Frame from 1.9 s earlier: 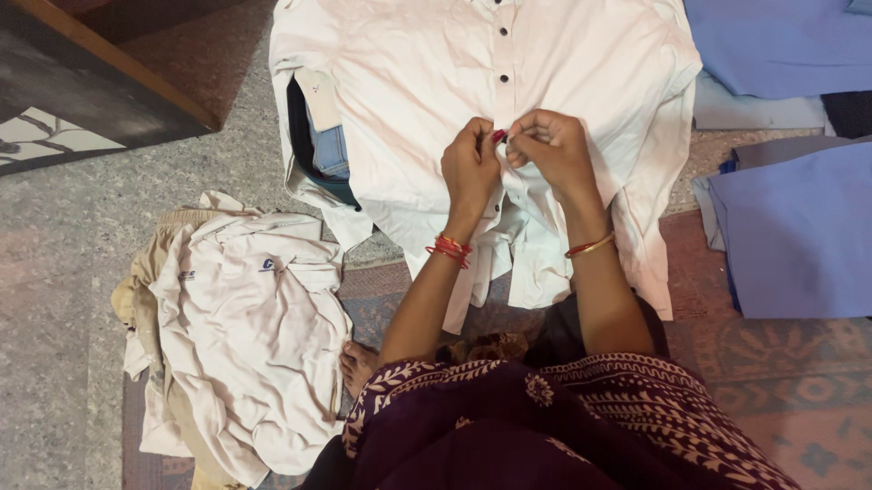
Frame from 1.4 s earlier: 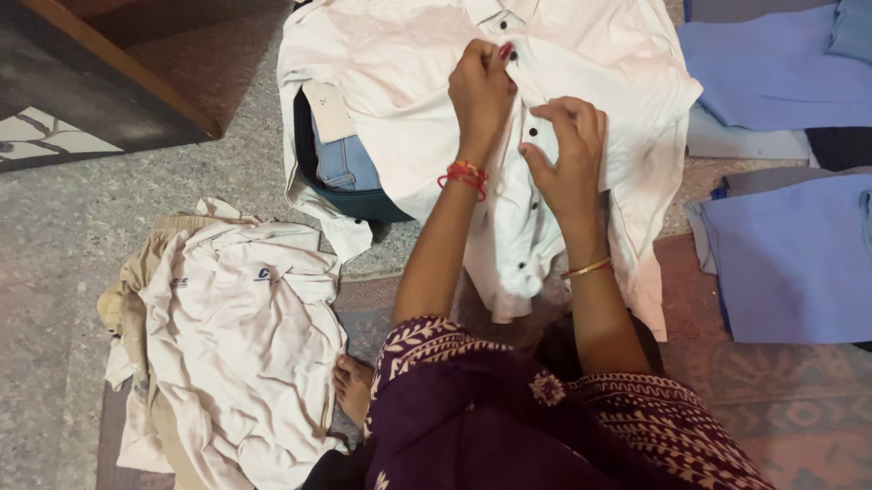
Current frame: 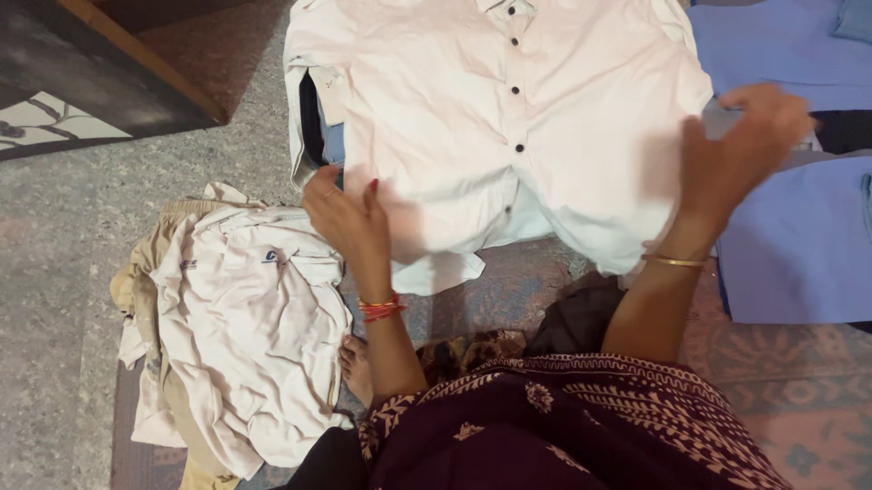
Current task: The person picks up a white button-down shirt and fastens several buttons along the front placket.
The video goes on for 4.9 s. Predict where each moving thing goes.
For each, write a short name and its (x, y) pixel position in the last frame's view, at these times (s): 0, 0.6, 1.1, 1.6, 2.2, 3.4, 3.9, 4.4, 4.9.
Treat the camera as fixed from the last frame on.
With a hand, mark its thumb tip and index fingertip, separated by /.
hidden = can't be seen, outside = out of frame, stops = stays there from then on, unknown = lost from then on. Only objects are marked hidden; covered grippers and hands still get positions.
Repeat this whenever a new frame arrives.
white button-down shirt with dark buttons: (515, 120) (503, 113) (499, 113) (491, 85) (496, 84) stops
left hand: (375, 180)/(336, 168) (365, 83)/(313, 73) (344, 25)/(313, 4) (328, 24)/outside (483, 156)/(480, 130) (496, 144)/(498, 140) (499, 138)/(498, 137) stops
right hand: (693, 123)/(723, 111) (584, 70)/(607, 44) outside unknown

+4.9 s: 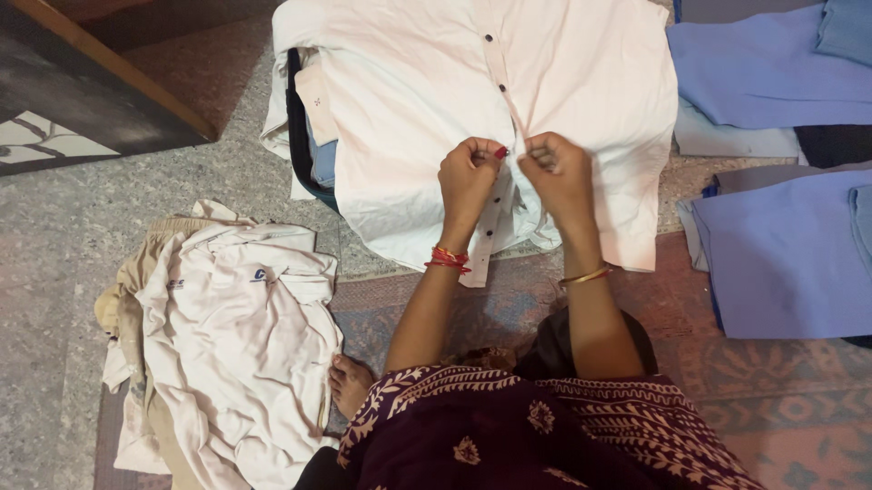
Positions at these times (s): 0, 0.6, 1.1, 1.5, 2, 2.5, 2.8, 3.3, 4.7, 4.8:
left hand: (494, 156)/(499, 152) (493, 159)/(499, 152) (494, 157)/(500, 148) (493, 153)/(498, 146) (494, 146)/(495, 150) (497, 147)/(496, 147) (493, 149)/(495, 151) (497, 147)/(495, 152) (494, 81)/(493, 88) (495, 87)/(494, 88)
right hand: (520, 157)/(522, 151) (509, 166)/(513, 151) (520, 157)/(515, 152) (506, 157)/(512, 153) (502, 159)/(512, 155) (508, 155)/(514, 155) (504, 156)/(510, 154) (508, 154)/(516, 155) (489, 179)/(520, 147) (494, 179)/(521, 148)

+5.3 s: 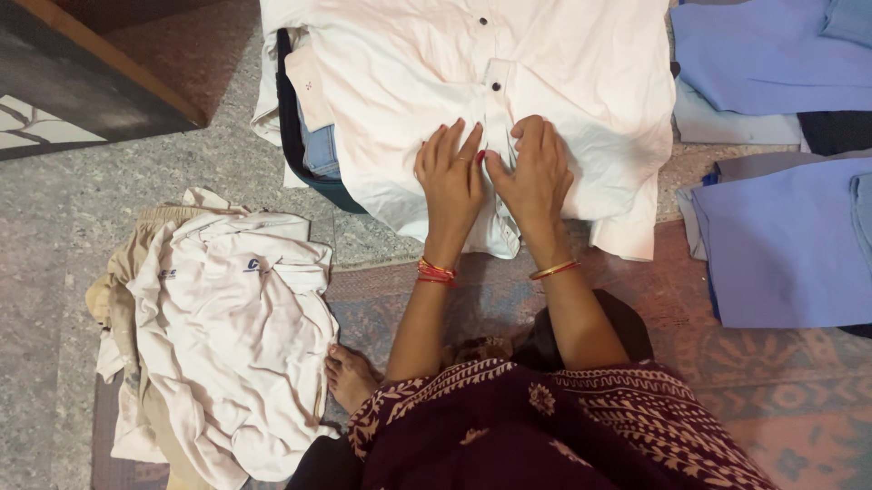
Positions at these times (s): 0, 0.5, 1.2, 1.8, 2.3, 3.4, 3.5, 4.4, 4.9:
left hand: (478, 157)/(479, 125) (479, 156)/(482, 116) (497, 176)/(491, 161) (501, 180)/(493, 172) (496, 180)/(492, 169) (496, 172)/(493, 170) (497, 172)/(493, 171) (501, 172)/(499, 164) (501, 173)/(499, 161)
right hand: (490, 155)/(518, 136) (534, 157)/(535, 125) (511, 173)/(529, 166) (517, 187)/(527, 178) (517, 180)/(514, 169) (515, 169)/(512, 160) stops

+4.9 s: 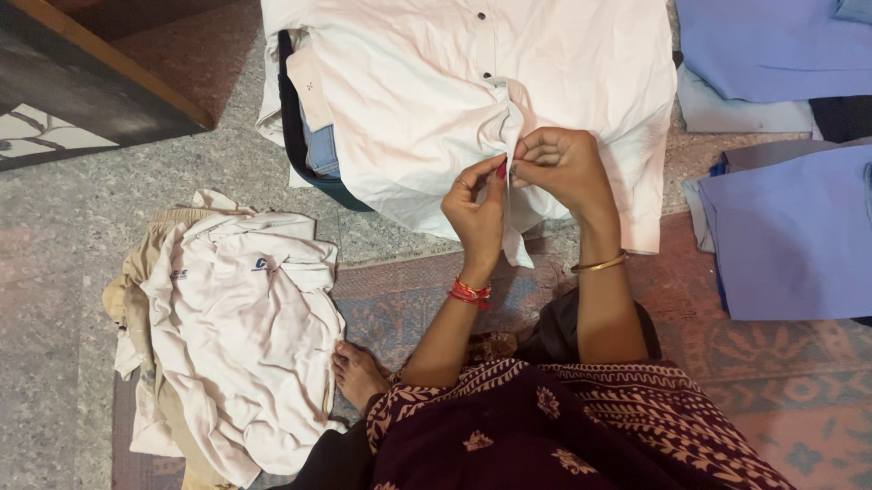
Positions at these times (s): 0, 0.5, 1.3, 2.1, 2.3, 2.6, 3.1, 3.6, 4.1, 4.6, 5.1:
white button-down shirt with dark buttons: (486, 79) (487, 79) (482, 81) (482, 80) (484, 81) (483, 85) (483, 84) (485, 42) stops
left hand: (501, 169)/(500, 157) (498, 160)/(498, 161) (500, 152)/(491, 143) (495, 149)/(484, 143) (441, 143)/(428, 136) (374, 154)/(320, 147) (364, 139)/(326, 104) (321, 41)/outside (374, 91)/(369, 44) (485, 179)/(486, 169) (490, 173)/(491, 161)
right hand: (515, 164)/(517, 157) (508, 164)/(513, 155) (515, 155)/(519, 149) (515, 155)/(513, 144) (555, 133)/(550, 121) (594, 120)/(621, 97) (618, 108)/(620, 131) outside/(700, 7) (552, 73)/(560, 42) (504, 180)/(531, 146) (518, 159)/(525, 152)

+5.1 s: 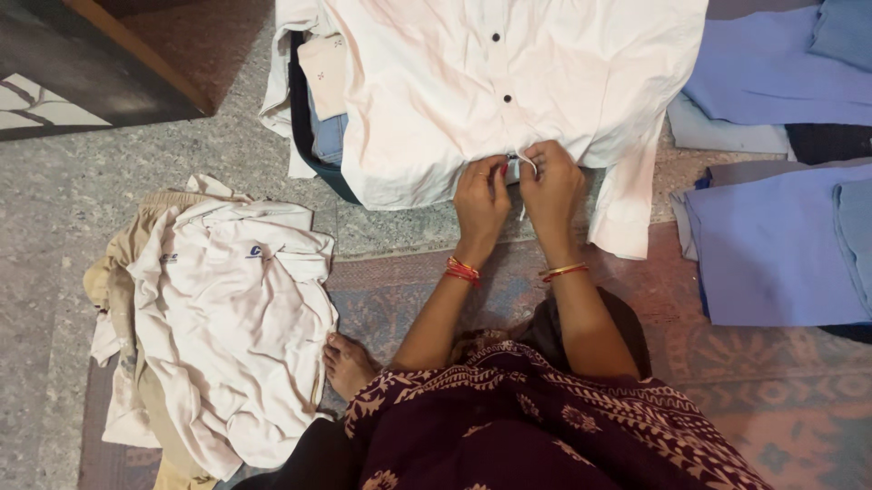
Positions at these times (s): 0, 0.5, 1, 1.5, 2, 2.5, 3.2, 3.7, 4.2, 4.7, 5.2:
left hand: (498, 171)/(499, 159) (506, 167)/(501, 162) (509, 170)/(503, 166) (515, 174)/(515, 172) (514, 173)/(515, 173) (509, 175)/(505, 168) stops
right hand: (525, 159)/(532, 152) (524, 160)/(524, 152) (524, 164)/(525, 154) (537, 163)/(537, 149) (529, 170)/(528, 159) (528, 169)/(527, 158) (544, 158)/(546, 149) (526, 179)/(524, 166) (529, 176)/(523, 164) (527, 179)/(523, 165) (519, 174)/(518, 165)

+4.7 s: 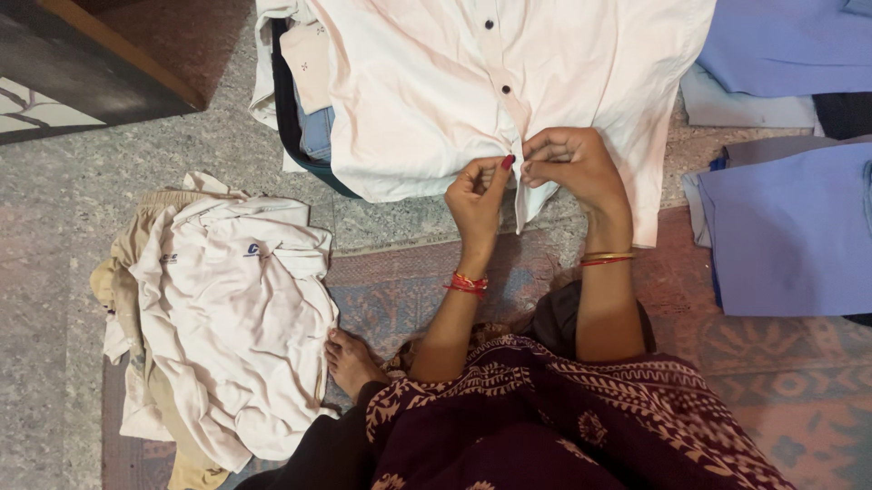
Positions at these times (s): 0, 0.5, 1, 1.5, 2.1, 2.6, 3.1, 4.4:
left hand: (507, 162)/(506, 160) (506, 168)/(505, 161) (505, 159)/(502, 158) (489, 158)/(497, 166) (500, 154)/(500, 156) (495, 150)/(502, 154) (502, 148)/(507, 159) (382, 155)/(351, 146)
right hand: (528, 169)/(523, 154) (519, 164)/(518, 154) (511, 159)/(515, 153) (505, 168)/(509, 158) (514, 156)/(518, 150) (510, 160)/(514, 155) (519, 159)/(520, 149) (621, 115)/(663, 100)

